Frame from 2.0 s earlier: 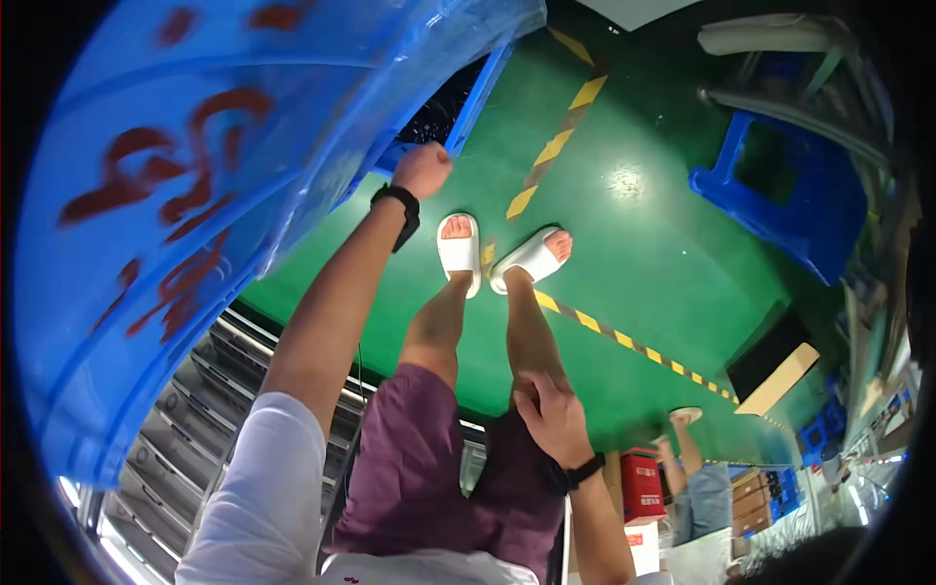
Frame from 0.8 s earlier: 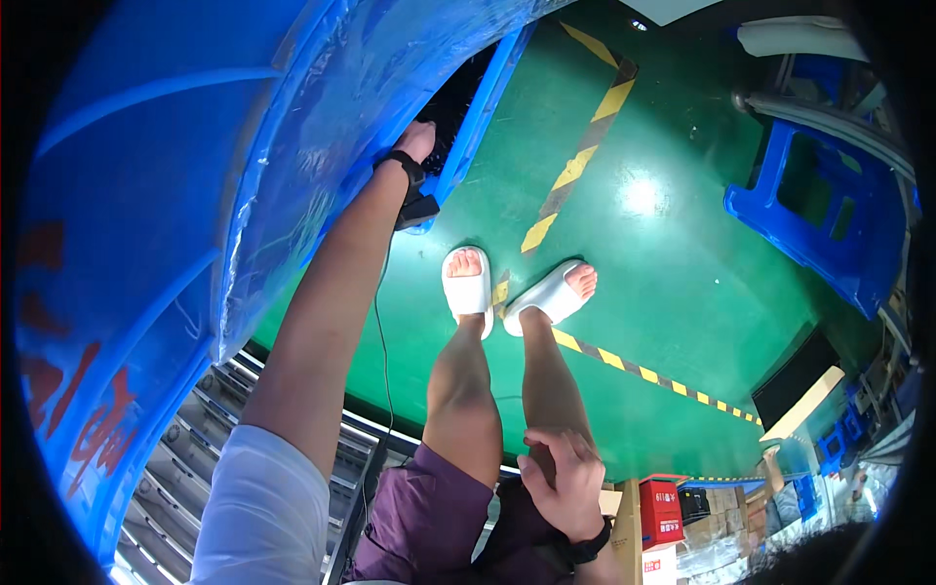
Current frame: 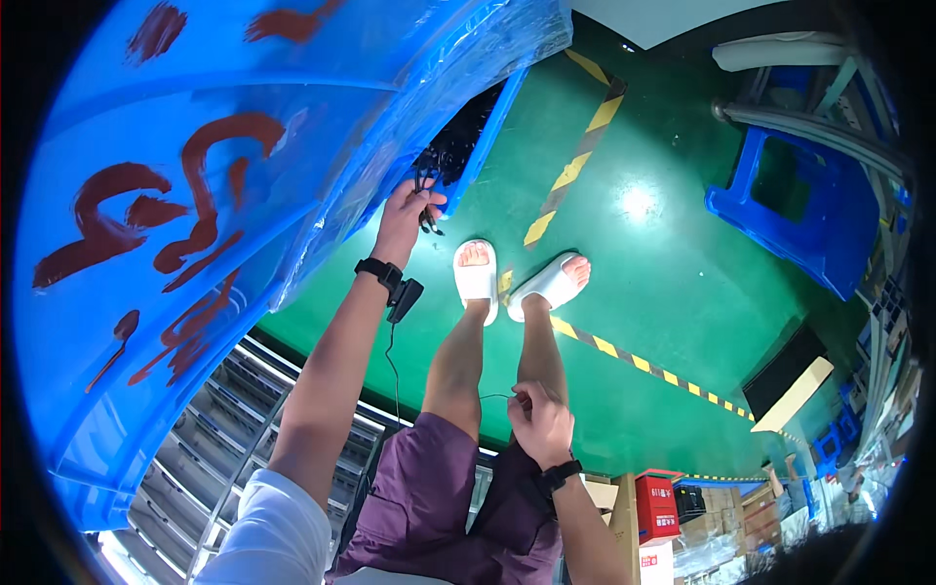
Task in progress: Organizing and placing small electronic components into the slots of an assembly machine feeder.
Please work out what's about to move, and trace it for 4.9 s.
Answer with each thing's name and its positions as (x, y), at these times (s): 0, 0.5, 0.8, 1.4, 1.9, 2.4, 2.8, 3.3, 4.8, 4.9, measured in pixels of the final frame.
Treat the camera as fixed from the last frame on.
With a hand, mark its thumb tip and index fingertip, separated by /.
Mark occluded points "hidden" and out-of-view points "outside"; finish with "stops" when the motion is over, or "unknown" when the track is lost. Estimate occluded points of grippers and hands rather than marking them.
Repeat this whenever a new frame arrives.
bunch of short black cables: (426, 193) (418, 186) (422, 189) (428, 215) (426, 194) (415, 229) (487, 319) (351, 475) (174, 368) (149, 332)
left hand: (424, 189)/(434, 186) (425, 192)/(428, 193) (423, 190)/(430, 194) (423, 218)/(433, 228) (417, 212)/(423, 212) (427, 237)/(428, 243) (465, 334)/(478, 352) (335, 494)/(336, 464) (156, 159)/(166, 158) (152, 152)/(160, 152)
right hand: (516, 399)/(521, 391) (513, 398)/(517, 393) (514, 398)/(519, 393) (516, 396)/(519, 392) (519, 394)/(524, 388) (515, 394)/(518, 389) (534, 403)/(537, 393) (380, 537)/(391, 504) (58, 282)/(61, 273) (52, 280)/(55, 271)

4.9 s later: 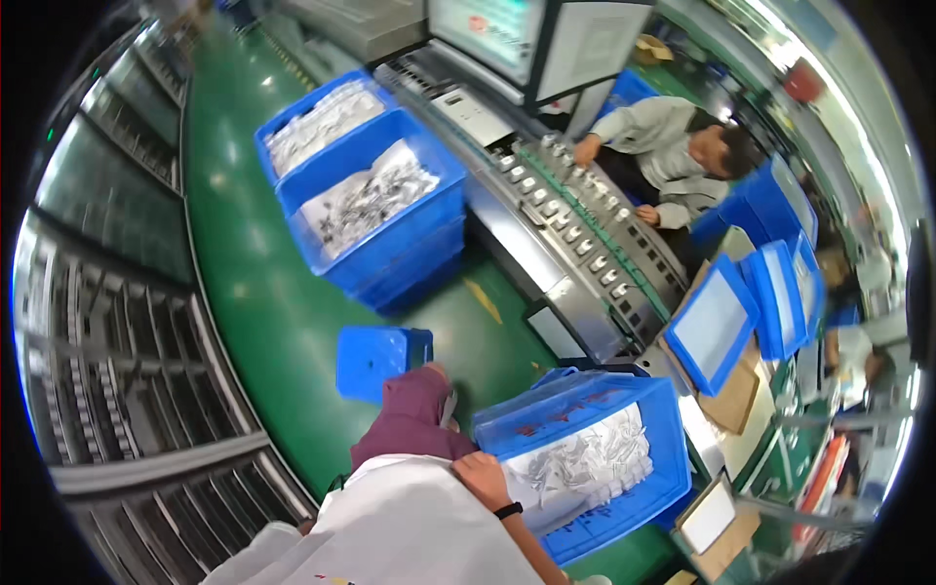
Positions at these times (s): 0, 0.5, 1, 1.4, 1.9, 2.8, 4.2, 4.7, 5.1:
bunch of short black cables: (357, 480) (424, 309) (482, 270) (540, 231) (557, 223) (511, 227) (532, 208) (519, 192) (520, 194)
left hand: (432, 386)/(430, 386) (416, 317)/(409, 319) (530, 275)/(528, 274) (540, 228)/(549, 240) (556, 225)/(558, 236) (513, 231)/(515, 241) (529, 207)/(536, 212) (513, 190)/(522, 194) (517, 194)/(524, 196)
right hand: (457, 471)/(458, 467) (484, 369)/(496, 351) (545, 292)/(532, 298) (544, 251)/(537, 256) (568, 211)/(565, 217) (583, 167)/(582, 172) (551, 192)/(549, 196) (554, 192)/(557, 192) (554, 174)/(557, 171)

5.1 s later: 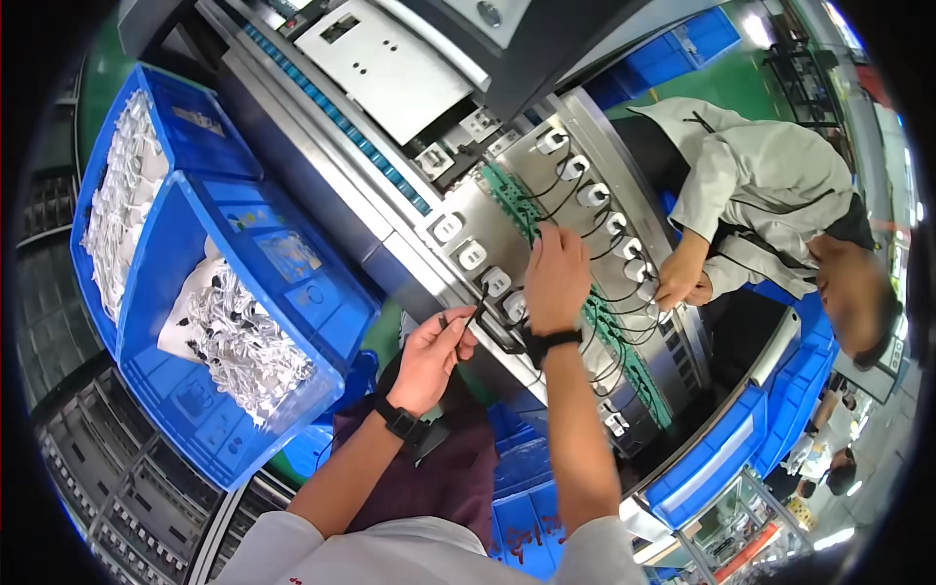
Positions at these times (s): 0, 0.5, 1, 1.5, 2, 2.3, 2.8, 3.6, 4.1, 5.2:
bunch of short black cables: (462, 317) (447, 335) (477, 355) (509, 289) (479, 189) (474, 209) (467, 194) (479, 195) stops
left hand: (455, 322)/(472, 312) (446, 333)/(463, 339) (471, 341)/(477, 341) (515, 308)/(511, 285) (470, 208)/(462, 200) (446, 243)/(439, 238) (453, 223)/(448, 217) (509, 248)/(496, 228) (486, 283)/(481, 285) (473, 254)/(474, 240)
right hand: (542, 237)/(550, 227) (562, 276)/(562, 272) (552, 250)/(558, 253) (552, 325)/(554, 317) (573, 285)/(573, 287) (567, 292)/(568, 290) (580, 288)/(581, 291) (529, 367)/(528, 358) (547, 338)/(550, 332) (543, 341)/(542, 333)

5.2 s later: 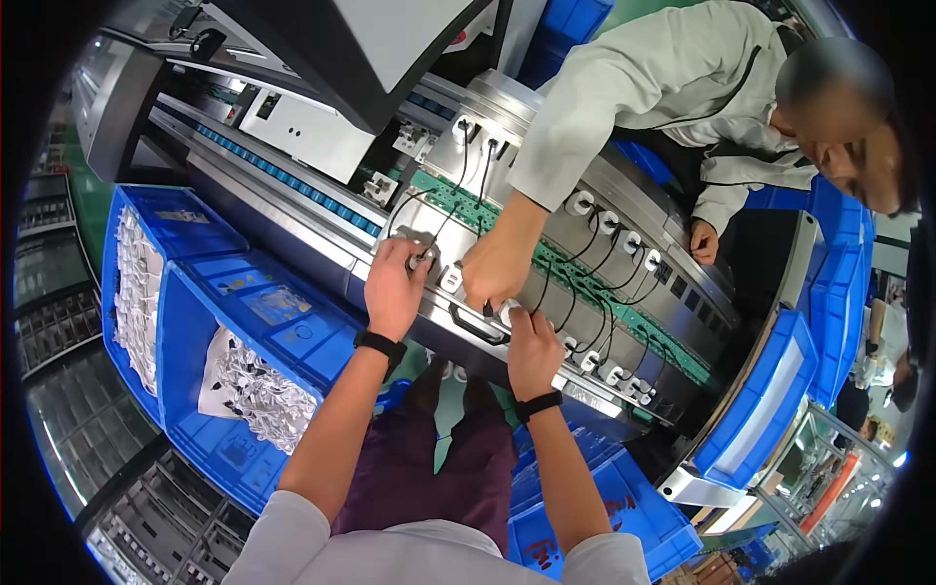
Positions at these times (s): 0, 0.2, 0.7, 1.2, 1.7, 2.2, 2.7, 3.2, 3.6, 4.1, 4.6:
metal tray of white chargers: (559, 266) (559, 266) (559, 266) (559, 266) (559, 266) (554, 259) (543, 235) (542, 213) (509, 292) (413, 487) (389, 578)
left hand: (421, 259)/(417, 246) (449, 261)/(447, 248) (453, 289)/(451, 288) (452, 279)/(445, 276) (454, 276)/(445, 277) (445, 359)/(441, 340) (353, 459)/(352, 450) (343, 520)/(341, 514) (402, 563)/(400, 555) (417, 573)/(429, 557) outside
right hand: (523, 323)/(517, 316) (521, 323)/(517, 318) (517, 319)/(518, 314) (517, 321)/(519, 317) (511, 332)/(517, 324) (465, 327)/(464, 315) (500, 341)/(499, 329) (529, 301)/(545, 295) (595, 430)/(595, 382) outside/(436, 573) outside

